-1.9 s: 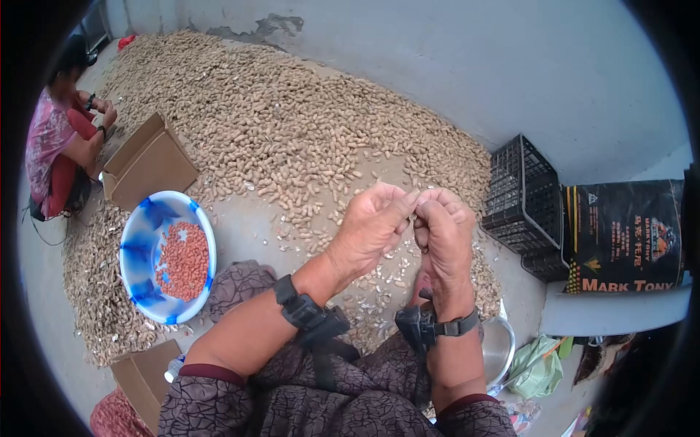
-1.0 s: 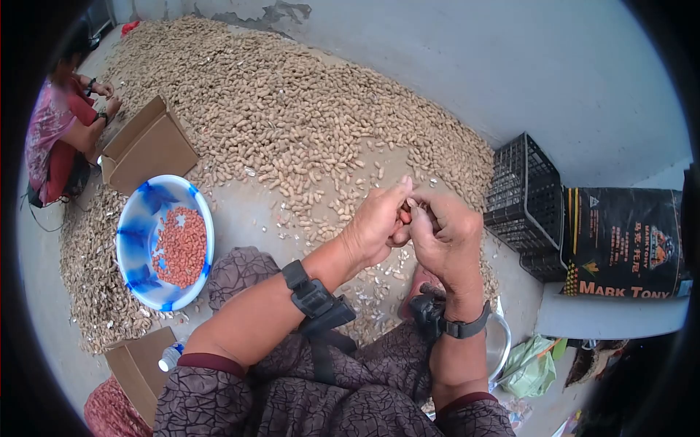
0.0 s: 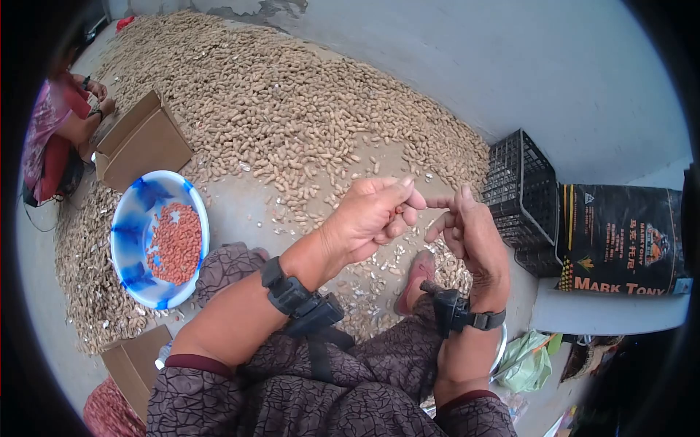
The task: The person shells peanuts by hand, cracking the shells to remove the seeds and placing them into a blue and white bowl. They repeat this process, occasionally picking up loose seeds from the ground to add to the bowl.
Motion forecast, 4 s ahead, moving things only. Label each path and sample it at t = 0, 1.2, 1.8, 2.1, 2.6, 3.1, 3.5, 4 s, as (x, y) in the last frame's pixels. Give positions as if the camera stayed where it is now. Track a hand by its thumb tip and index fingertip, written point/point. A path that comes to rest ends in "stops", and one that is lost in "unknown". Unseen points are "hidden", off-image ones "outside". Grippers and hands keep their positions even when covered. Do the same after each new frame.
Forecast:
peanut pod: hidden (424, 195) (417, 201) (424, 199) (435, 197) (427, 190) (421, 180) (408, 178)
left hand: (407, 180)/(417, 202) (417, 189)/(424, 205) (420, 189)/(439, 209) (429, 197)/(443, 215) (423, 202)/(447, 196) (415, 184)/(441, 199) (408, 172)/(431, 197) (405, 176)/(420, 171)
right hand: (456, 190)/(429, 214) (420, 206)/(430, 189) (425, 205)/(412, 197) (427, 205)/(413, 199) (431, 202)/(413, 189) (419, 196)/(405, 189) (416, 189)/(401, 184) (415, 179)/(410, 188)

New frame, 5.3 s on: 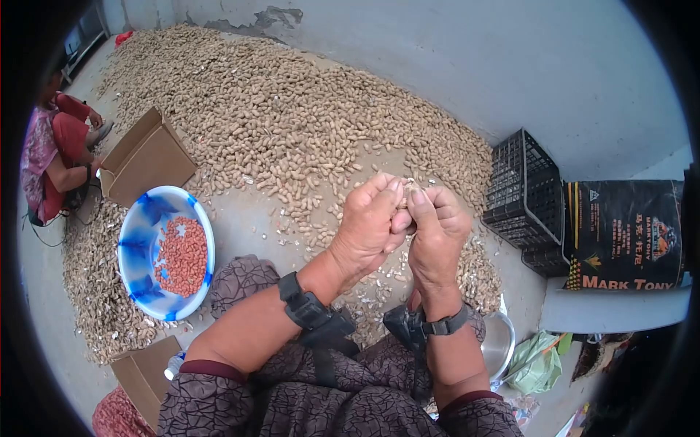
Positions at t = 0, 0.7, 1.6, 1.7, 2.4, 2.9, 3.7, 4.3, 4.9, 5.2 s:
peanut pod: (409, 187) (415, 207) (407, 199) (406, 199) (405, 202) (411, 208) (416, 213) (420, 214) (420, 222) (423, 222)
left hand: (396, 179)/(409, 189) (414, 189)/(408, 211) (397, 180)/(407, 197) (396, 179)/(406, 196) (394, 183)/(404, 208) (398, 186)/(408, 209) (403, 193)/(412, 219) (410, 195)/(419, 213) (417, 221)/(419, 231) (416, 220)/(413, 230)
right hand: (417, 194)/(410, 202) (417, 204)/(419, 213) (409, 208)/(413, 207) (408, 208)/(413, 206) (426, 222)/(418, 205) (435, 217)/(432, 204) (433, 222)/(430, 213) (440, 209)/(439, 209) (428, 218)/(427, 220) (431, 214)/(427, 220)

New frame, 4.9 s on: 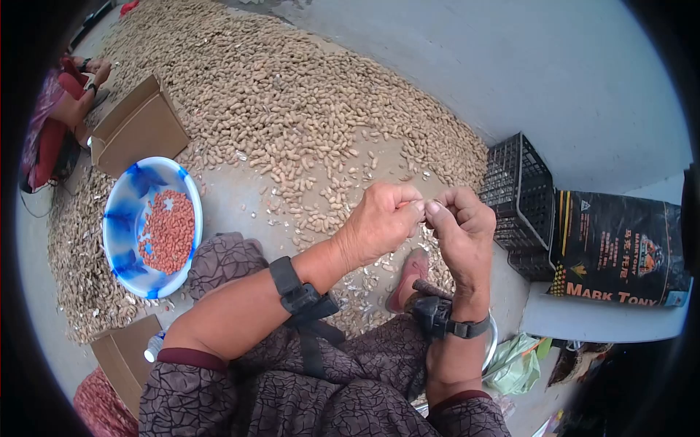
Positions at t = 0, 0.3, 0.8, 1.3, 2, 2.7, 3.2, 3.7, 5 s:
peanut pod: (424, 209) (427, 209) (427, 220) (432, 214) (430, 205) (420, 206) hidden hidden (407, 206)
left hand: (421, 208)/(422, 218) (421, 207)/(416, 217) (420, 212)/(418, 215) (413, 182)/(419, 208) (418, 201)/(424, 207) (417, 208)/(413, 211) (402, 219)/(392, 222) (401, 226)/(392, 228) (396, 174)/(411, 204)
right hand: (433, 206)/(432, 208) (436, 202)/(432, 208) (435, 201)/(431, 212) (443, 201)/(437, 210) (443, 199)/(437, 204) (428, 208)/(424, 203) (412, 214)/(409, 218) (409, 217)/(403, 219) (423, 213)/(429, 203)

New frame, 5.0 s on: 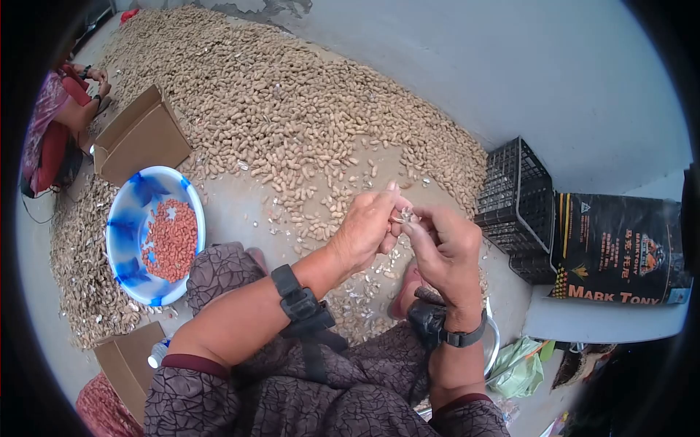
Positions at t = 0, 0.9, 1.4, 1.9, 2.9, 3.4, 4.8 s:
peanut pod: (405, 215) (418, 217) (416, 210) (427, 211) (399, 208) (386, 209) hidden
left hand: (393, 183)/(409, 212) (415, 199)/(416, 228) (411, 203)/(415, 224) (417, 214)/(410, 239) (395, 206)/(399, 221) (386, 215)/(377, 232) (192, 185)/(185, 194)
right hand: (420, 221)/(426, 212) (420, 222)/(419, 218) (420, 212)/(416, 218) (437, 203)/(427, 208) (407, 202)/(401, 212) (395, 203)/(387, 217) (400, 256)/(400, 251)

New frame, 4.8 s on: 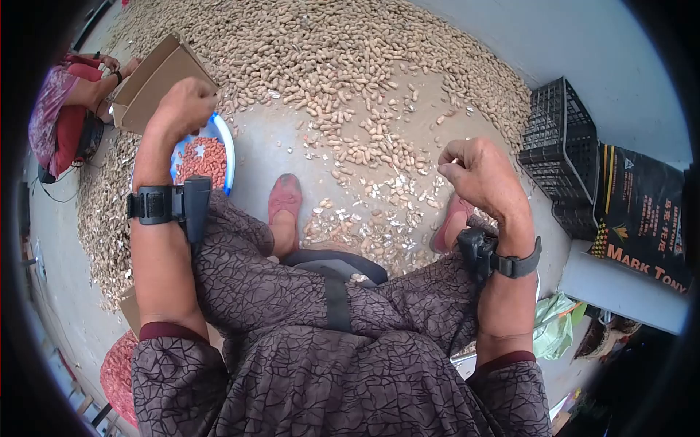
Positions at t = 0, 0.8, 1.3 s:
left hand: (215, 103)/(208, 114) (356, 69)/(341, 47) (291, 110)/(295, 95)
right hand: (450, 167)/(450, 162) (429, 193)/(431, 173) (393, 205)/(390, 195)

